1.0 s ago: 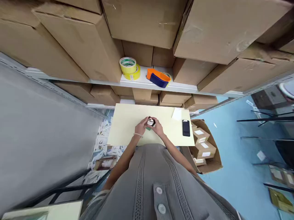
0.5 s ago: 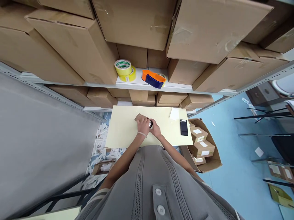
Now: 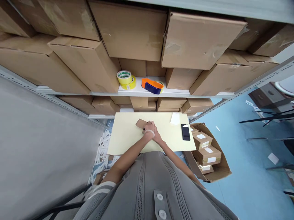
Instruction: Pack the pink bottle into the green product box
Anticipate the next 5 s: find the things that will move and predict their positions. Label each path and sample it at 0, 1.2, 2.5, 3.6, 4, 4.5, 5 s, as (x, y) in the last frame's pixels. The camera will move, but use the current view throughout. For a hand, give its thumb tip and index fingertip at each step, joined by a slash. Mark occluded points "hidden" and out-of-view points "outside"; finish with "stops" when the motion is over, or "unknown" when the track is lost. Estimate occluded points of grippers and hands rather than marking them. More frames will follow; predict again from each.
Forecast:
pink bottle: hidden (136, 99) (143, 109) (157, 114) (156, 117) (158, 123) (157, 129)
green product box: (146, 126) (135, 132) stops
left hand: (154, 130)/(153, 125) (113, 104)/(101, 90) (130, 109)/(139, 103) (124, 112)/(139, 108) (121, 109)/(138, 106) (127, 136)/(131, 109) (119, 136)/(128, 113)
right hand: (148, 135)/(151, 124) (156, 100)/(156, 88) (127, 125)/(140, 97) (174, 117)/(176, 107) (174, 123)/(177, 108) (183, 130)/(181, 111) (184, 141)/(185, 118)

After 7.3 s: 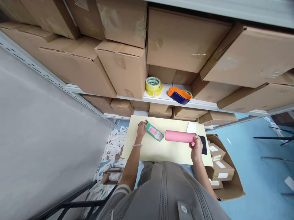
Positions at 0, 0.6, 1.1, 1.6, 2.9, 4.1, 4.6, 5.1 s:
pink bottle: (181, 137) (174, 133) (173, 132) (166, 132) (162, 132) (163, 132) hidden hidden
green product box: (154, 131) (164, 138) (163, 136) (165, 136) (165, 138) stops
left hand: (145, 127)/(147, 128) (160, 138)/(163, 133) (159, 137)/(161, 138) (163, 138)/(163, 136) (159, 137)/(160, 139) (155, 134)/(153, 133) (160, 132)/(157, 128) (161, 134)/(159, 129)
right hand: (194, 137)/(193, 138) (183, 136)/(185, 128) (179, 133)/(182, 125) (165, 135)/(165, 127) (166, 134)/(165, 130) (171, 133)/(169, 131) (166, 133)/(167, 129) (168, 135)/(165, 132)

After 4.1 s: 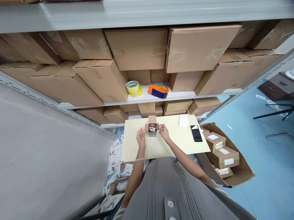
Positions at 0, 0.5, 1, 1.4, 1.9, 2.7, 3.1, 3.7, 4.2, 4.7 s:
green product box: (153, 130) (153, 130) (153, 130) (153, 130) (153, 130) (153, 130) (153, 129) (153, 129) (146, 128) (135, 127)
left hand: (145, 131)/(144, 131) (151, 129)/(147, 126) (151, 130)/(149, 126) (151, 129)/(150, 127) (151, 130)/(150, 128) (152, 130)/(150, 128) (151, 130)/(150, 128) (149, 129)/(148, 127) (144, 130)/(142, 127) (131, 129)/(131, 128)
right hand: (160, 127)/(159, 126) (156, 128)/(157, 125) (157, 130)/(154, 128) (157, 129)/(154, 128) (156, 131)/(155, 127) (155, 132)/(156, 128) (155, 131)/(153, 127) (154, 130)/(157, 123) (147, 128)/(148, 122) (135, 126)/(134, 121)

